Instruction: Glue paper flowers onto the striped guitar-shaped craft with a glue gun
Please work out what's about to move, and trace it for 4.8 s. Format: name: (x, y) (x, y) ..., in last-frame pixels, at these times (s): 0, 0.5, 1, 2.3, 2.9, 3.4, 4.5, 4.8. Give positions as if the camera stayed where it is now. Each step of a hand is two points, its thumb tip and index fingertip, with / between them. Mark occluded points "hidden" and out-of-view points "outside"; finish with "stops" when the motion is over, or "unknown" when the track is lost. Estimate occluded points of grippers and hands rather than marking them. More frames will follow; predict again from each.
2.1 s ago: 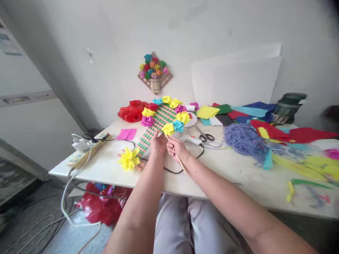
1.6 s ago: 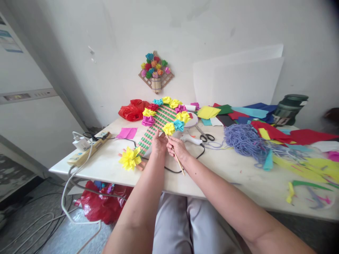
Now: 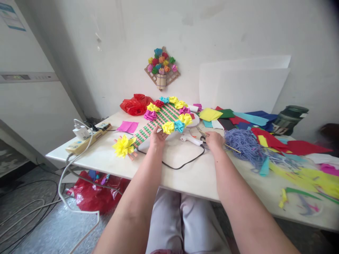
white hot glue gun: (191, 138) (191, 138) (189, 138) (184, 132) stops
right hand: (208, 137)/(204, 134) (206, 138)/(203, 136) (192, 139)/(192, 133) (182, 139)/(183, 138) (179, 140)/(179, 138) stops

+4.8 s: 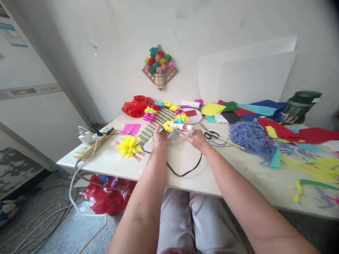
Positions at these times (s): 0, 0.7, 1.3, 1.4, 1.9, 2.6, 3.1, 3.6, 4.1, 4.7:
striped guitar-shaped craft with paper flowers: (159, 121) (161, 120) (154, 117) (154, 116) (159, 117) (159, 118) stops
thin wooden stick: (231, 143) (231, 143) (231, 143) (231, 143) (231, 143) (232, 143) (200, 127) (182, 136) (179, 139) (178, 139)
white hot glue gun: (184, 129) (189, 126) (202, 121) (199, 125) (191, 133) stops
left hand: (160, 126)/(161, 128) (160, 125)/(163, 126) (153, 124)/(157, 125) (153, 124)/(156, 125) (158, 123)/(160, 125) stops
right hand: (181, 135)/(182, 136) (183, 131)/(186, 132) (202, 129)/(204, 123) (199, 132)/(201, 126) (189, 134)/(191, 132) (219, 135)/(219, 133) (198, 125)/(197, 128) (182, 136)/(181, 137) (178, 139)/(178, 140) (178, 139)/(179, 140)

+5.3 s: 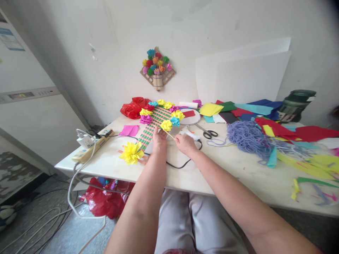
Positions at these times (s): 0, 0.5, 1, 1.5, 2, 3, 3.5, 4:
striped guitar-shaped craft with paper flowers: (156, 121) (157, 121) (157, 121) (157, 121) (157, 121) (155, 121) (156, 120) (163, 119)
thin wooden stick: (176, 140) (177, 140) (178, 143) (180, 146) (180, 146) (182, 146) (187, 143) (206, 125)
right hand: (175, 139)/(176, 140) (174, 138)/(175, 141) (175, 138)/(172, 143) (174, 137)/(173, 141) (174, 138)/(173, 141) (175, 139)/(175, 143) (178, 137)/(178, 141) (203, 117)/(201, 120)

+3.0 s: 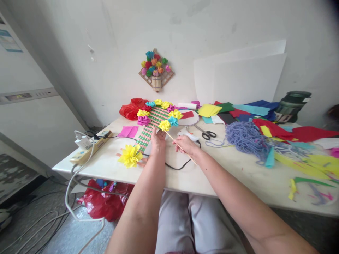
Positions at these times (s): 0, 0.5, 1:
striped guitar-shaped craft with paper flowers: (154, 122) (155, 121) (162, 120)
thin wooden stick: (181, 147) (185, 144) (204, 127)
right hand: (174, 140)/(174, 144) (177, 138)/(177, 142) (202, 118)/(199, 121)

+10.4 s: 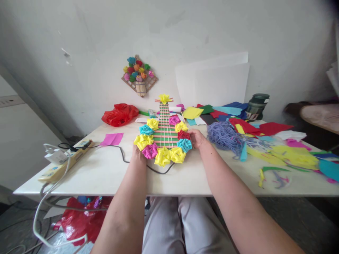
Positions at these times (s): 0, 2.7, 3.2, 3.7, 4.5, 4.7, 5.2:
striped guitar-shaped craft with paper flowers: (165, 133) (168, 128) (162, 128) (151, 124) (143, 125) stops
thin wooden stick: hidden hidden hidden (172, 118) (162, 117) (166, 117) (179, 112)
left hand: (138, 135)/(146, 134) (143, 136)/(147, 134) (142, 137)/(144, 134) (136, 137)/(135, 132) (132, 136)/(131, 129) (132, 135)/(131, 129) (127, 136)/(126, 132)

